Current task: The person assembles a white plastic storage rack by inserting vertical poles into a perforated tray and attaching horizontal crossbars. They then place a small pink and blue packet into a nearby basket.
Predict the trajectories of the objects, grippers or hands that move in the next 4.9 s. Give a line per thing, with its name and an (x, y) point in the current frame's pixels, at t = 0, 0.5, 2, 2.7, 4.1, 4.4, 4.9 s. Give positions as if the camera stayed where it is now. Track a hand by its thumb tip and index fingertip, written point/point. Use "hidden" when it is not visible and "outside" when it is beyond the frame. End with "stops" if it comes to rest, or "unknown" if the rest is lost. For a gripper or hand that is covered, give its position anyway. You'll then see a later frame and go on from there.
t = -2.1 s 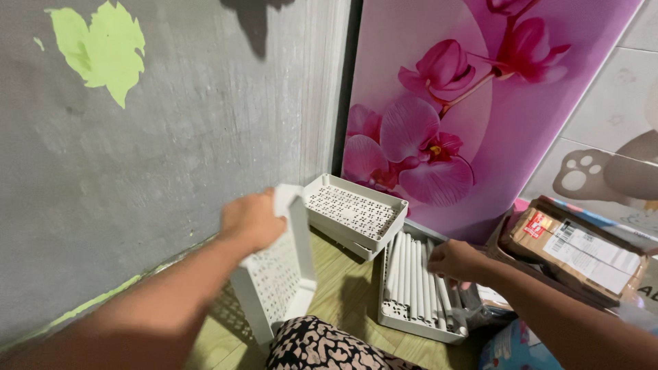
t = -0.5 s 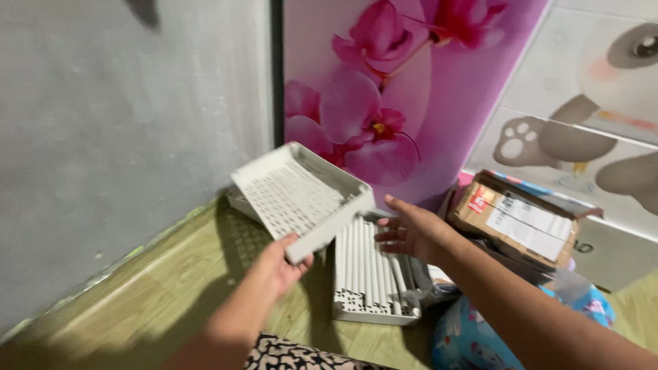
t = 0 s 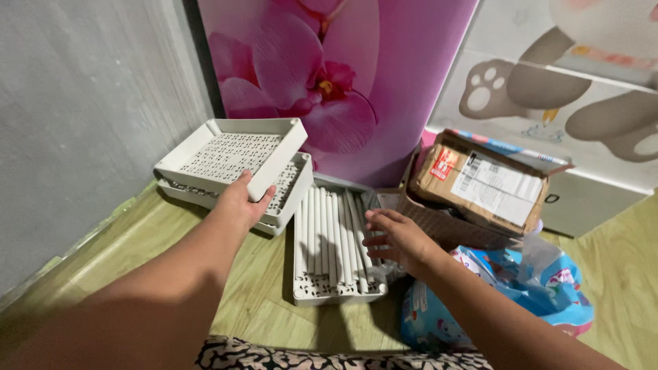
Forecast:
white perforated plastic tray: (232, 157) (252, 166) (229, 185) stops
pink and blue wipes packet: (506, 150) (506, 150) (506, 150) (506, 150) (496, 111) (403, 180) (346, 190)
left hand: (246, 173)/(253, 172) (288, 200)/(276, 199) (399, 228)/(388, 197) (366, 235)/(364, 226) (353, 226)/(356, 221) (294, 184)/(372, 195) (268, 215)/(298, 175)
right hand: (369, 213)/(366, 215) (386, 220)/(383, 215) (537, 231)/(540, 218) (514, 222)/(511, 224) (568, 103)/(559, 103) (527, 132)/(511, 125) (481, 174)/(456, 179)

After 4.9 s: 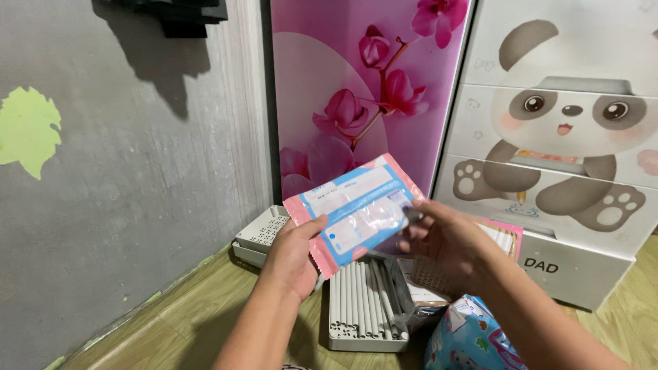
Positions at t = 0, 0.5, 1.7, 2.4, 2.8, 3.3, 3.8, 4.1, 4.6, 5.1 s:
pink and blue wipes packet: (356, 214) (350, 240) (350, 238) (352, 262) (356, 267) (363, 280) (321, 261) (319, 264) (358, 304) (352, 299)
left hand: (321, 216)/(333, 204) (301, 225)/(343, 245) (340, 253)/(346, 229) (352, 243)/(356, 236) (355, 227)/(361, 227) (349, 227)/(351, 230) (301, 218)/(299, 221) (302, 219)/(303, 220) (344, 264)/(342, 251) (338, 296)/(335, 291)
right hand: (418, 203)/(411, 210) (376, 235)/(366, 222) (360, 222)/(362, 203) (358, 251)/(371, 222) (362, 251)/(378, 233) (367, 250)/(374, 248) (349, 285)/(354, 276) (347, 263)/(355, 258) (362, 260)/(376, 241) (374, 291)/(373, 293)

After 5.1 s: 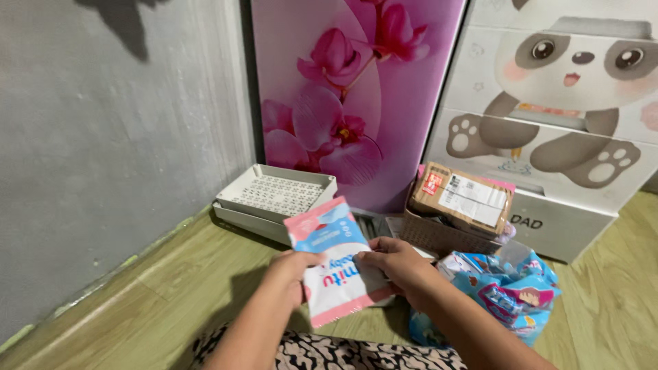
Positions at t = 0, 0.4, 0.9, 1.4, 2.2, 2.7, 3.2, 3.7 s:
pink and blue wipes packet: (336, 261) (266, 253) (261, 279) stops
brown cardboard parcel with shipping label: (462, 199) (462, 199) (462, 199) (452, 192) (438, 172) (418, 209) (405, 206) (374, 213)
small lavender plastic item: (508, 231) (508, 231) (508, 231) (508, 231) (508, 231) (508, 231) (478, 210) (445, 186)
left hand: (322, 258)/(319, 253) (267, 260)/(266, 253) (300, 240)/(301, 242) (329, 232)/(332, 233) (405, 189)/(394, 198) (399, 199)/(390, 204) (386, 199)/(377, 202) (373, 208)/(338, 195)
right hand: (360, 255)/(359, 256) (430, 251)/(432, 250) (495, 236)/(501, 234) (474, 222)/(478, 229) (469, 200)/(455, 204) (493, 226)/(506, 217) (473, 236)/(479, 231) (445, 186)/(438, 189)

